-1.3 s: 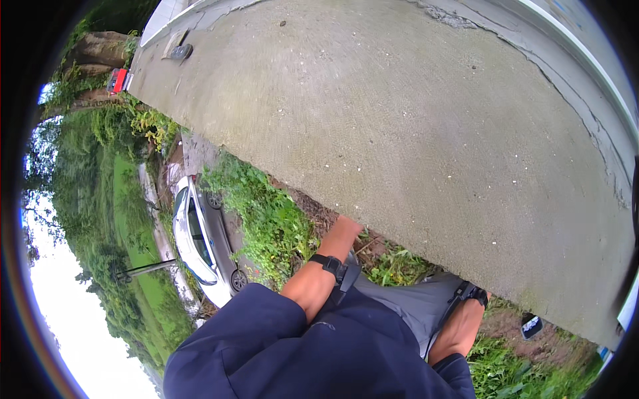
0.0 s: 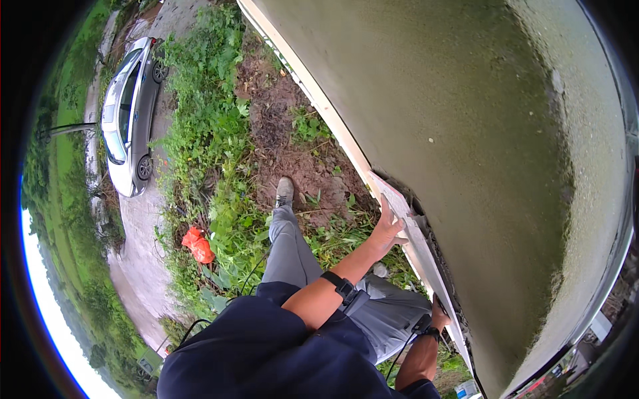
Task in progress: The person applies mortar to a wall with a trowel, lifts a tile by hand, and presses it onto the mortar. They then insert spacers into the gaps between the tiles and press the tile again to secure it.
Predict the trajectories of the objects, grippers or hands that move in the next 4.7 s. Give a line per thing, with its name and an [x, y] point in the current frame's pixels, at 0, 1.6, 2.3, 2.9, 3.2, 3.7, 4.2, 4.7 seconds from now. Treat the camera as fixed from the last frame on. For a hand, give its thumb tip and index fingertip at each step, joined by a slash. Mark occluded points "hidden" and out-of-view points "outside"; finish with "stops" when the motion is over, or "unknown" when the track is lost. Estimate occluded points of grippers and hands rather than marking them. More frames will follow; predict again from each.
gray speckled tile: [424, 257] [416, 247] [419, 264] [426, 259] [433, 242] stops
left hand: [402, 219]/[386, 197] [394, 216]/[386, 196] [392, 193]/[400, 186] [397, 190]/[395, 186] [356, 188]/[356, 174] [253, 148]/[257, 129] [238, 157]/[244, 142] [293, 145]/[305, 127]
right hand: [459, 305]/[456, 293] [453, 311]/[453, 299] [441, 308]/[452, 288] [445, 315]/[448, 294] [446, 326]/[453, 322] [384, 223]/[427, 223] [354, 248]/[402, 202] [489, 339]/[531, 347]

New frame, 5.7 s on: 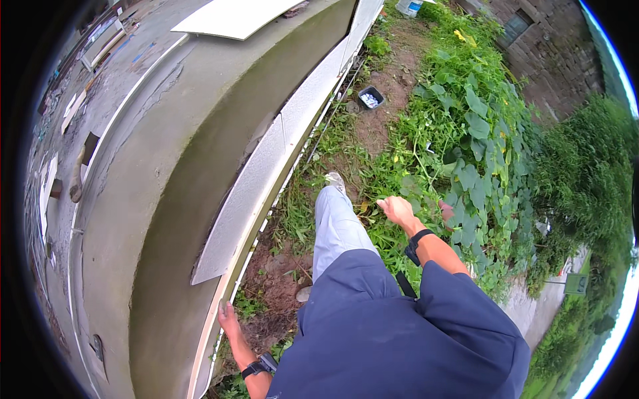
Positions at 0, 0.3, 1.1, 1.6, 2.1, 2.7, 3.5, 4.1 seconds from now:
black tub of tile spacers: [370, 99] [370, 99] [370, 99] [374, 97] [344, 137] [325, 153] stops
left hand: [229, 302]/[222, 299] [197, 305]/[185, 312] [188, 309]/[179, 315] [183, 314]/[174, 314] [187, 307]/[175, 310] [236, 233]/[226, 267] [256, 201]/[239, 227] [254, 203]/[238, 227]
right hand: [382, 206]/[390, 210] [380, 184]/[385, 180] [367, 113]/[377, 107] [367, 108]/[374, 104] [344, 165]/[346, 153] [334, 165]/[333, 162] [337, 165]/[336, 163] [330, 155]/[330, 153]

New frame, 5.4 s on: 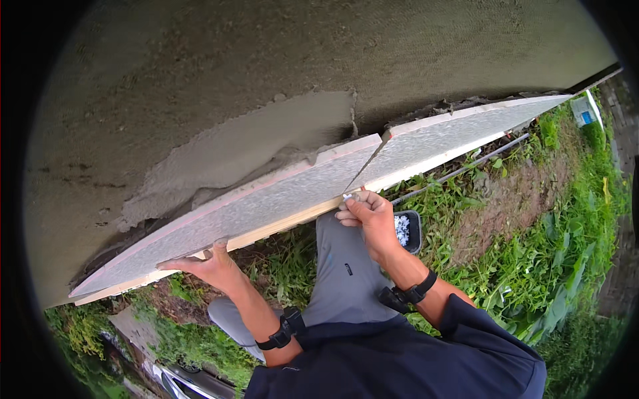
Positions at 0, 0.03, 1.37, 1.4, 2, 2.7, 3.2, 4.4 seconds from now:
gray speckled tile: [240, 209] [240, 210] [238, 210] [238, 211] [235, 220] [229, 216] [230, 219] [254, 210]
left hand: [217, 231]/[163, 261] [217, 231]/[162, 261] [212, 232]/[158, 261] [212, 231]/[158, 260] [210, 236]/[162, 262] [199, 237]/[157, 263] [222, 228]/[170, 261] [218, 224]/[171, 256]
right hand: [351, 199]/[348, 202] [351, 199]/[348, 202] [346, 199]/[344, 205] [347, 199]/[344, 205] [345, 201]/[343, 207] [344, 200]/[342, 207] [343, 200]/[340, 208] [399, 242]/[399, 238]

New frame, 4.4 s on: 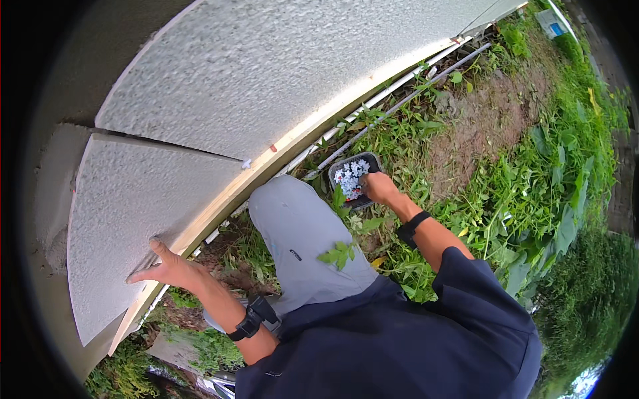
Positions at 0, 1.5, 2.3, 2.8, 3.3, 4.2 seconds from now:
gray speckled tile: [140, 214] [140, 214] [140, 214] [167, 227] [163, 229] [157, 235]
small red tile wedge: hidden hidden hidden [309, 173] [247, 173] [247, 171]
left hand: [153, 235]/[136, 277] [130, 319]/[123, 323] [92, 231]/[54, 215] [110, 156]/[85, 136] [125, 139]/[94, 134] [120, 128]/[95, 130]
right hand: [364, 189]/[364, 185] [348, 191]/[346, 184] [346, 190]/[349, 188] [313, 176]/[313, 177] [254, 175]/[259, 180] [253, 173]/[258, 175]

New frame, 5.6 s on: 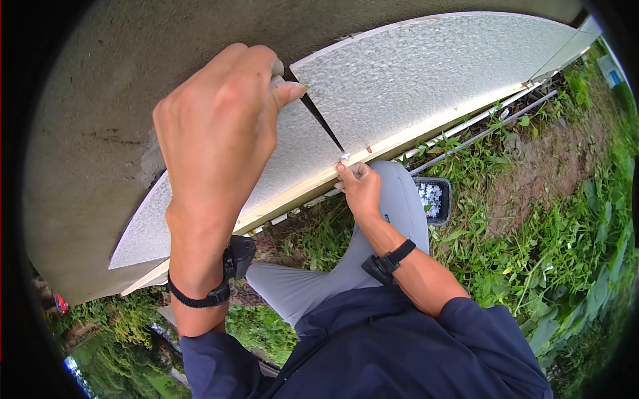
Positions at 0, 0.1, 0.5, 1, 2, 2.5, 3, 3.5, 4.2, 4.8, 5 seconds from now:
gray speckled tile: [265, 183] [265, 184] [243, 170] [243, 170] [243, 170] [243, 170] [243, 170] [146, 236] [137, 237] [133, 247] [135, 247]
small red tile wedge: hidden hidden hidden hidden hidden hidden hidden hidden [199, 285] [203, 255] [205, 252]
left hand: [283, 86]/[263, 75] [284, 87]/[263, 76] [257, 106]/[249, 83] [169, 256]/[161, 247] [245, 250]/[241, 251] [253, 247]/[250, 247] [217, 253]/[214, 252] [146, 259]/[143, 259] [152, 263]/[152, 263] [147, 262]/[147, 261] [148, 263]/[147, 261]
right hand: [340, 165]/[343, 177] [340, 165]/[344, 177] [379, 175]/[378, 187] [429, 215]/[431, 213] [429, 210]/[430, 210] [430, 210]/[430, 211] [427, 204]/[428, 193] [376, 197]/[379, 191] [226, 280]/[230, 279] [216, 254]/[219, 255] [218, 251]/[220, 252]

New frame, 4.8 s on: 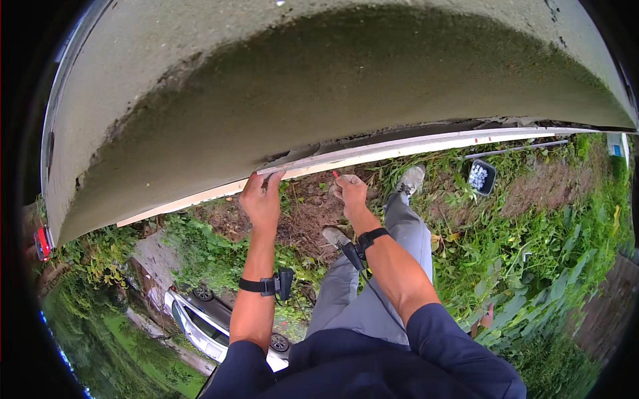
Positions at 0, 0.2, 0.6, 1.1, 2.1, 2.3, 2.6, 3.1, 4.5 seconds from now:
gray speckled tile: [384, 148] [379, 148] [376, 149] [375, 142] [361, 146] [359, 144] [360, 145] [360, 129] [345, 117]
small red tile wedge: [335, 175] [336, 172] [348, 164] [332, 160] [335, 161] [336, 162] [337, 162] [324, 156] [324, 156]
left hand: [281, 171]/[274, 170] [281, 173]/[274, 171] [283, 171]/[274, 167] [267, 170]/[266, 165] [268, 172]/[267, 166] [268, 169]/[266, 167] [269, 172]/[267, 166] [256, 168]/[255, 165] [241, 175]/[232, 175]
right hand: [337, 176]/[339, 177] [336, 174]/[337, 175] [349, 167]/[351, 168] [341, 164]/[343, 166] [342, 161]/[347, 167] [344, 161]/[349, 165] [343, 164]/[349, 165] [383, 170]/[388, 179] [463, 185]/[461, 186]

